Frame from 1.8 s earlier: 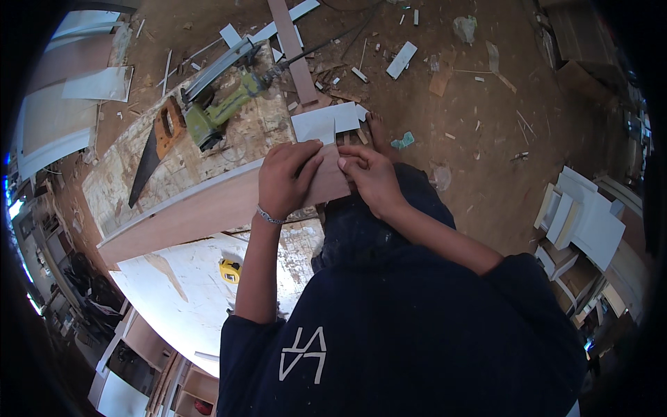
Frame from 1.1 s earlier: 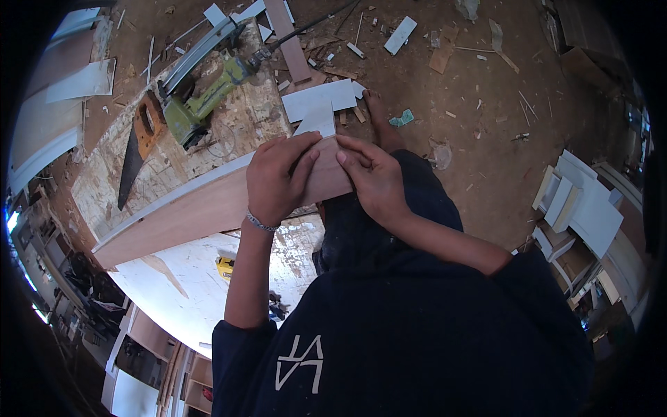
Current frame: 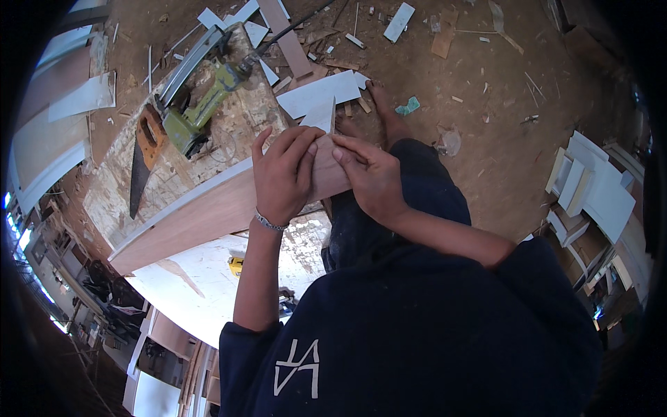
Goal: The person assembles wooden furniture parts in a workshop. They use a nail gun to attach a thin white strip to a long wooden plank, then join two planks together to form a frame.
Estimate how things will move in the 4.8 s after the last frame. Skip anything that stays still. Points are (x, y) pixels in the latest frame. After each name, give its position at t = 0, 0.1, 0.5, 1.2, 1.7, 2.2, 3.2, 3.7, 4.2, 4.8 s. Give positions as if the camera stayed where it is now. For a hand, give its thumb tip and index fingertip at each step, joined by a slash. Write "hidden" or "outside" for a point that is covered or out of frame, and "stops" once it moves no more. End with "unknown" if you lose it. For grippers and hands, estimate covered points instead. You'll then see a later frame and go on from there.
long wooden plank with white L-shaped frame: (217, 211) (217, 209) (214, 209) (213, 208) (208, 218) (202, 220) (201, 224) stops
green pneumatic nail gun: (203, 101) (203, 101) (203, 101) (203, 101) (196, 116) (212, 77) (381, 148) (381, 146) (390, 148) (382, 149)
left hand: (313, 146)/(319, 135) (312, 146)/(319, 135) (309, 144)/(316, 133) (307, 146)/(309, 138) (309, 146)/(306, 136) (313, 140)/(315, 134) (316, 136)/(311, 125) (313, 135)/(290, 94) (312, 137)/(287, 94) (262, 155)/(234, 135)
right hand: (337, 154)/(335, 142) (338, 155)/(335, 143) (339, 154)/(334, 141) (338, 166)/(332, 139) (228, 112)/(214, 102) (236, 95)/(231, 64) (412, 175)/(399, 143) (412, 174)/(392, 138) (417, 177)/(399, 140) (402, 180)/(390, 146)

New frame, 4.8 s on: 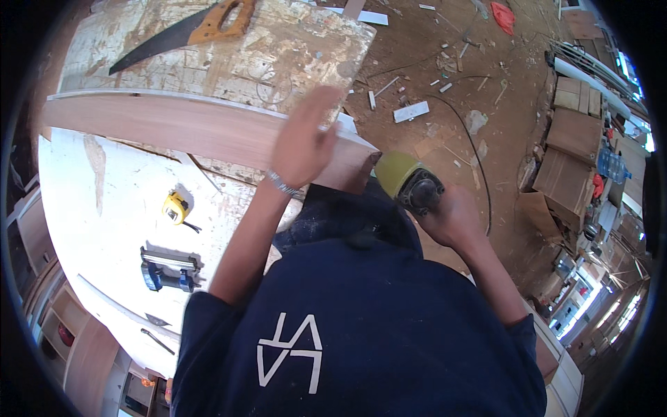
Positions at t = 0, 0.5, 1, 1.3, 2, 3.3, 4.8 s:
long wooden plank with white L-shaped frame: (208, 127) (209, 129) (209, 127) (182, 118) (180, 118) (183, 111) (212, 120)
green pneumatic nail gun: (410, 182) (407, 183) (412, 184) (415, 183) (416, 187) (415, 195) (406, 207)
left hand: (326, 123)/(329, 91) (206, 159)/(218, 99) (203, 154)/(220, 99) (204, 153)/(223, 102) (205, 152)/(221, 101) (202, 135)/(223, 95) (202, 151)/(224, 97)
right hand: (413, 208)/(415, 183) (412, 211)/(414, 186) (406, 215)/(414, 193) (406, 213)/(418, 197) (409, 214)/(419, 201) (410, 221)/(420, 208) (403, 236)/(412, 208)

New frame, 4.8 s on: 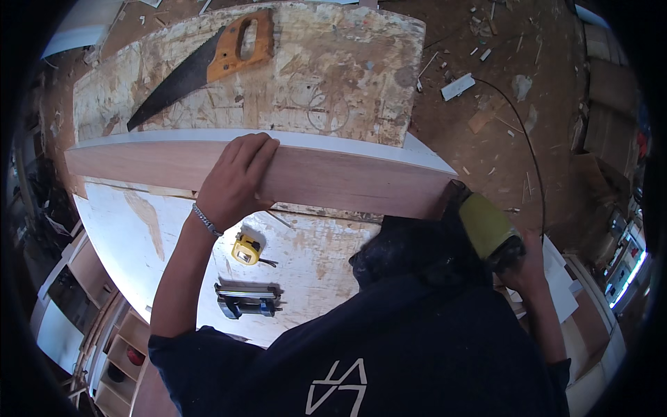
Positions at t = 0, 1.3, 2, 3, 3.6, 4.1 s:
long wooden plank with white L-shaped frame: (269, 170) (201, 170) (193, 173) (277, 170) (292, 168) (286, 170)
green pneumatic nail gun: (488, 231) (353, 168) (391, 180) (443, 244) (426, 227) (454, 223)
left hand: (266, 199)/(275, 140) (280, 183)/(284, 141) (278, 188)/(283, 137) (267, 202)/(279, 144) stops
right hand: (484, 256)/(492, 226) (357, 217)/(360, 186) (398, 229)/(388, 179) (449, 263)/(453, 212) (438, 245)/(449, 211) (457, 249)/(464, 195)

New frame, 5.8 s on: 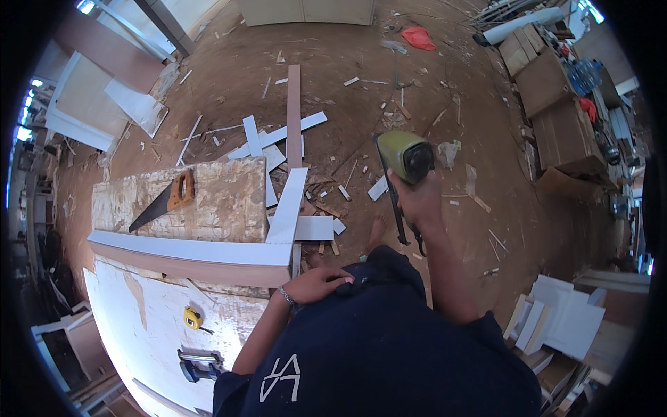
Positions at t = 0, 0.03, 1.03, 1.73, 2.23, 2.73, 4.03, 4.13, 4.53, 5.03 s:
green pneumatic nail gun: (404, 162) (407, 159) (501, 126) (496, 57) outside outside outside outside outside outside
left hand: (350, 280)/(351, 278) (355, 278)/(355, 276) (330, 163)/(329, 168) (406, 5)/(401, 7) outside outside outside outside outside outside
right hand: (392, 173)/(398, 172) (395, 171)/(401, 170) (503, 132)/(507, 131) (491, 53)/(498, 63) outside outside outside outside outside outside

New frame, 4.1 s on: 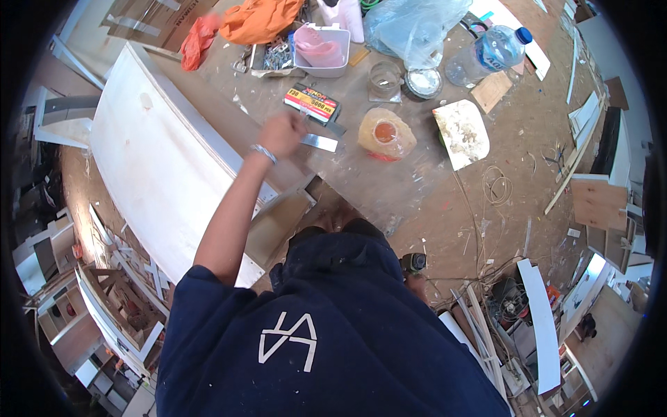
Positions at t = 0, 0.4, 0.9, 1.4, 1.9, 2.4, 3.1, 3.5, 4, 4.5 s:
green pneumatic nail gun: (414, 265) (430, 242) (407, 257) (198, 350) (214, 383) (192, 370) (190, 374) (184, 396) (170, 389) (160, 352)
silver strip of brad nails: (319, 142) (322, 149) (274, 223) (195, 372) (221, 396) (198, 374) hidden hidden hidden hidden
left hand: (303, 130)/(295, 120) (311, 155)/(314, 147) (271, 220)/(275, 214) (205, 367)/(199, 364) (226, 392)/(223, 393) (201, 373)/(204, 368) (232, 397)/(228, 390) (215, 409)/(209, 405) (188, 400)/(187, 395) (172, 387)/(172, 385)
right hand: (402, 271)/(404, 278) (423, 248)/(425, 255) (403, 269)/(411, 252) (186, 352)/(194, 346) (211, 385)/(218, 383) (188, 371)/(195, 371) (185, 374)/(192, 375) (184, 397)/(189, 398) (173, 392)/(175, 390) (164, 356)/(164, 352)

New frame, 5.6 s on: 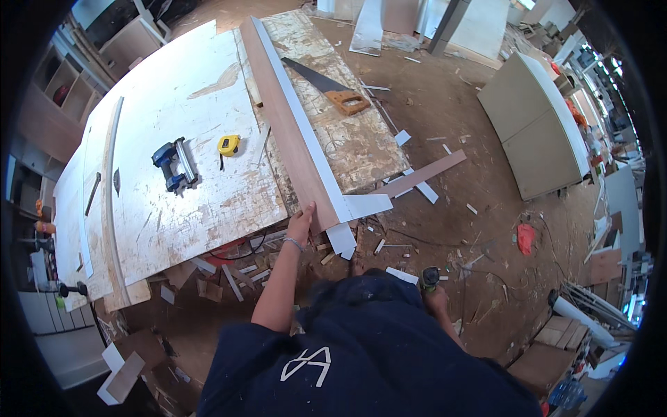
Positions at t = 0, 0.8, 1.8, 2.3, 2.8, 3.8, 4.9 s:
long wooden plank with white L-shaped frame: (292, 130) (282, 131) (265, 126) (281, 46) stops
green pneumatic nail gun: (429, 279) (459, 252) (477, 152) (445, 101) (340, 62) (371, 19) (371, 19)
left hand: (312, 202)/(313, 210) (305, 187)/(288, 170) (281, 137)/(261, 147) (322, 55)/(320, 36) (400, 12)/outside (400, 27)/outside (415, 1)/outside
right hand: (421, 289)/(428, 290) (451, 258)/(453, 262) (479, 163)/(481, 158) (448, 110)/(452, 111) (358, 63)/(339, 54) (428, 44)/(422, 23) (431, 33)/(427, 13)

